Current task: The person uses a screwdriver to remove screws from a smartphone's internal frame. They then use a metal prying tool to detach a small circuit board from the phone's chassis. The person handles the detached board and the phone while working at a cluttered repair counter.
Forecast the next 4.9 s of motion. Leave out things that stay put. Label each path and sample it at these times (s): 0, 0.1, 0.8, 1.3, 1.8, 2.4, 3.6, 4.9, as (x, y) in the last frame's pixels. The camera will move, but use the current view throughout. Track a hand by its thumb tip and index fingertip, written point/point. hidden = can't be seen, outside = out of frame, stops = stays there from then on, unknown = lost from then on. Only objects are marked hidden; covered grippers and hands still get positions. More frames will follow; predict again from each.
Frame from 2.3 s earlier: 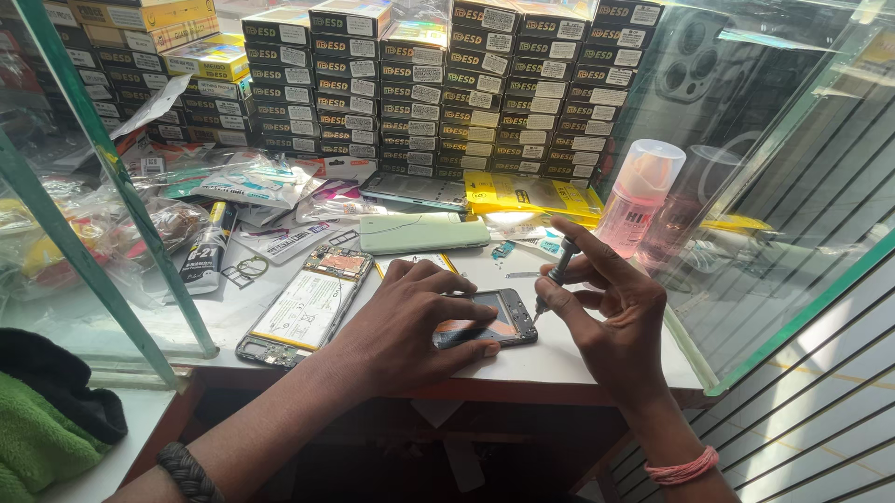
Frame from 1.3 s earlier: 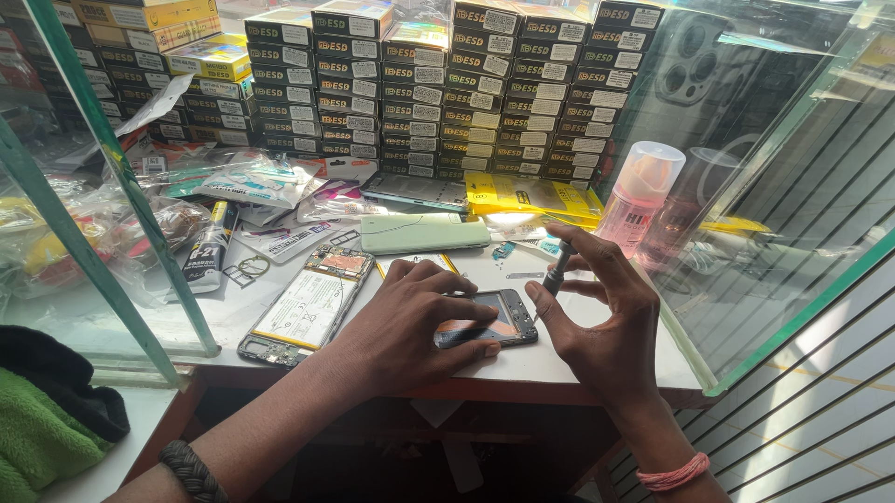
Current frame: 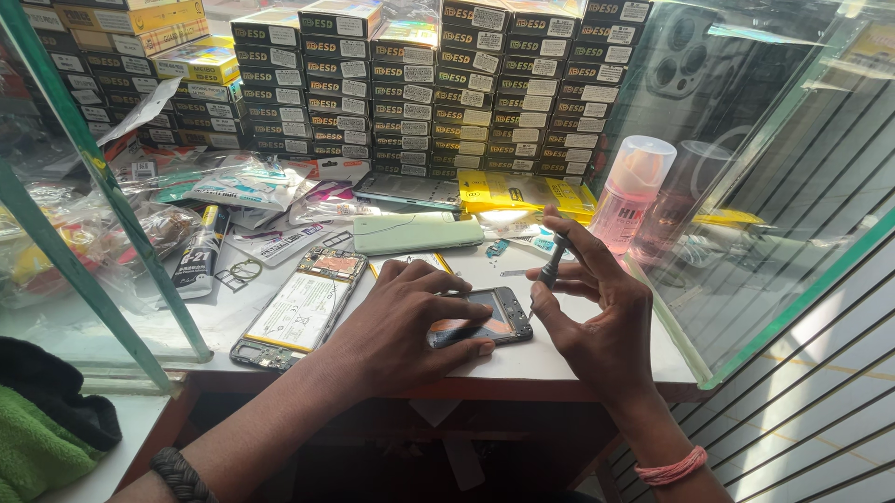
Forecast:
left hand: (488, 353)/(482, 324) (488, 353)/(482, 324) (487, 352)/(483, 323) (486, 353)/(482, 323) (487, 352)/(481, 324) (484, 350)/(485, 322) (485, 351)/(484, 322) (506, 341)/(498, 309)
right hand: (538, 288)/(553, 218) (551, 294)/(551, 218) (511, 296)/(548, 217) (532, 290)/(553, 218) (546, 297)/(553, 215) (542, 294)/(553, 217) (544, 298)/(557, 221) (533, 282)/(582, 210)

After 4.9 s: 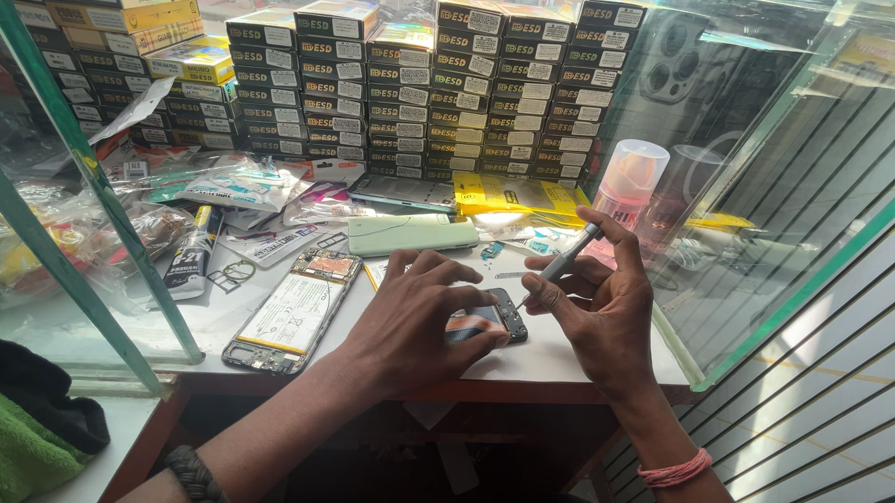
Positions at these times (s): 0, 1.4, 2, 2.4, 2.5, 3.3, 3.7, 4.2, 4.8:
dark precision screwdriver: (558, 265) (570, 265) (554, 273) (552, 274) (549, 276) (540, 277) stops
left hand: (502, 342)/(494, 310) (453, 290)/(448, 283) (486, 352)/(485, 324) stops
right hand: (529, 283)/(578, 212) (548, 267)/(590, 215) (524, 288)/(559, 221) (520, 292)/(558, 224) (515, 296)/(555, 224) (509, 294)/(537, 231) (512, 293)/(529, 224) (509, 290)/(536, 226) (515, 294)/(532, 227)

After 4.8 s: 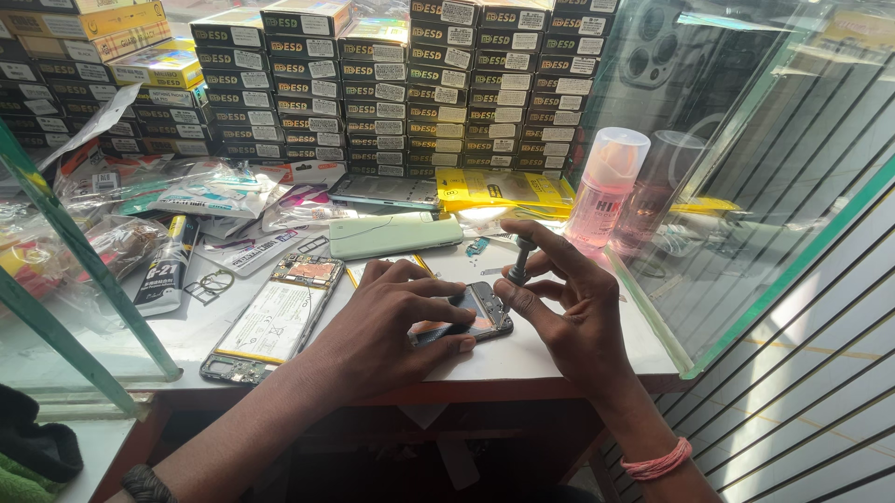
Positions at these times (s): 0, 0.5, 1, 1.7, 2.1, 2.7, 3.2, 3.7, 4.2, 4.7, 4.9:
dark precision screwdriver: (519, 272) (518, 272) (505, 271) (513, 269) (519, 266) (517, 266) (511, 256) (509, 259) stops
right hand: (497, 292)/(509, 224) (490, 291)/(509, 225) (485, 289)/(488, 228) (482, 284)/(500, 225) (491, 276)/(507, 220) (496, 279)/(500, 228) (489, 265)/(499, 213) (485, 265)/(493, 214) (489, 267)/(500, 215) stops

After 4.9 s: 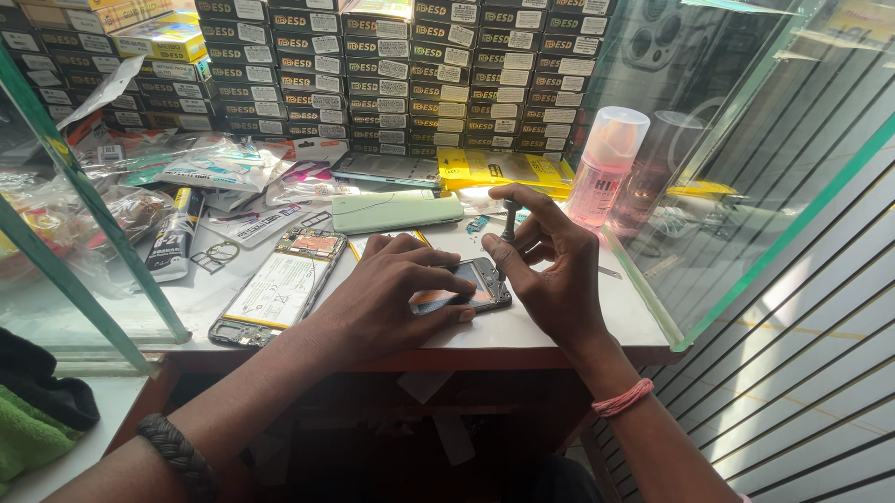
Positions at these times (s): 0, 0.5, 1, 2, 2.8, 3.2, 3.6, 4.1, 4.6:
dark precision screwdriver: (508, 236) (512, 234) (503, 237) (497, 230) (488, 231) (497, 228) (500, 229) stops
opened black smartphone with copper flex cable: (453, 289) (452, 290) (450, 289) (440, 278) stops
left hand: (466, 319)/(470, 301) (468, 320)/(469, 300) (469, 320)/(470, 299) (454, 308)/(442, 250) (451, 305)/(439, 248) stops
right hand: (487, 242)/(492, 193) (492, 239)/(500, 189) (476, 248)/(489, 188) (476, 240)/(486, 183) (465, 249)/(477, 186) (478, 244)/(486, 179) (476, 238)/(487, 181) (483, 243)/(488, 181) (484, 236)/(493, 183)

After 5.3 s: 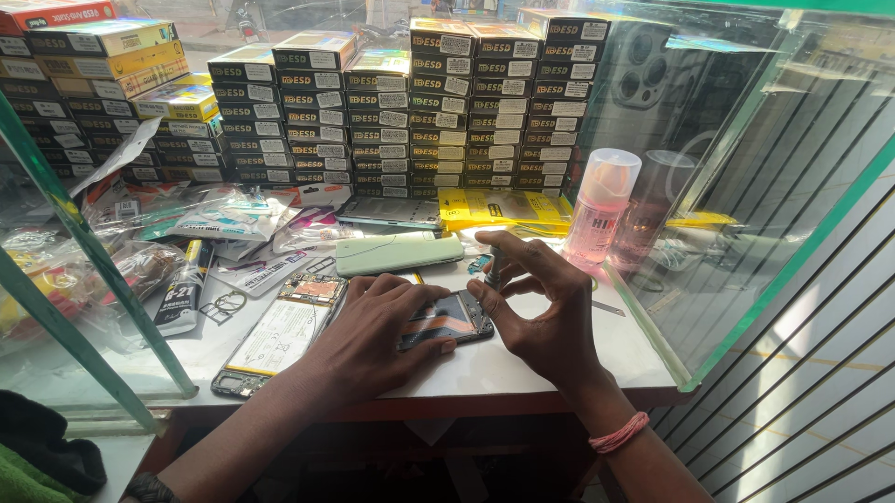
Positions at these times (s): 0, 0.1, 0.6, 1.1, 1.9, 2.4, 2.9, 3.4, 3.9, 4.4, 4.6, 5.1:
right hand: (473, 288)/(479, 235) (476, 286)/(481, 234) (465, 292)/(473, 237) (476, 283)/(480, 228) (472, 290)/(469, 234) (473, 288)/(476, 226) (471, 289)/(472, 227) (474, 288)/(479, 226) (490, 291)/(483, 219) (484, 289)/(486, 224) (493, 288)/(489, 220) (470, 285)/(485, 222)

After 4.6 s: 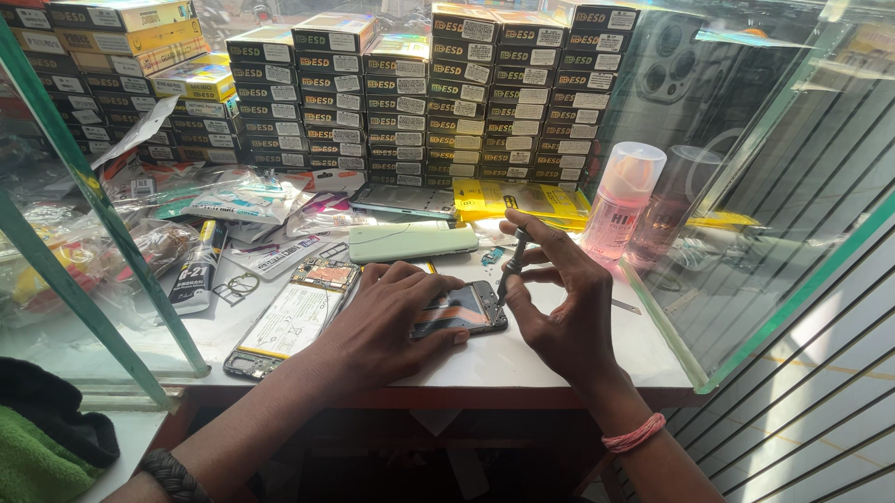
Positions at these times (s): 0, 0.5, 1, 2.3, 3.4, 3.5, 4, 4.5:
right hand: (512, 280)/(512, 211) (489, 276)/(508, 212) (493, 285)/(506, 216) (499, 277)/(512, 215) (519, 284)/(509, 215) (509, 281)/(510, 217) (522, 281)/(512, 212) (500, 281)/(508, 213)

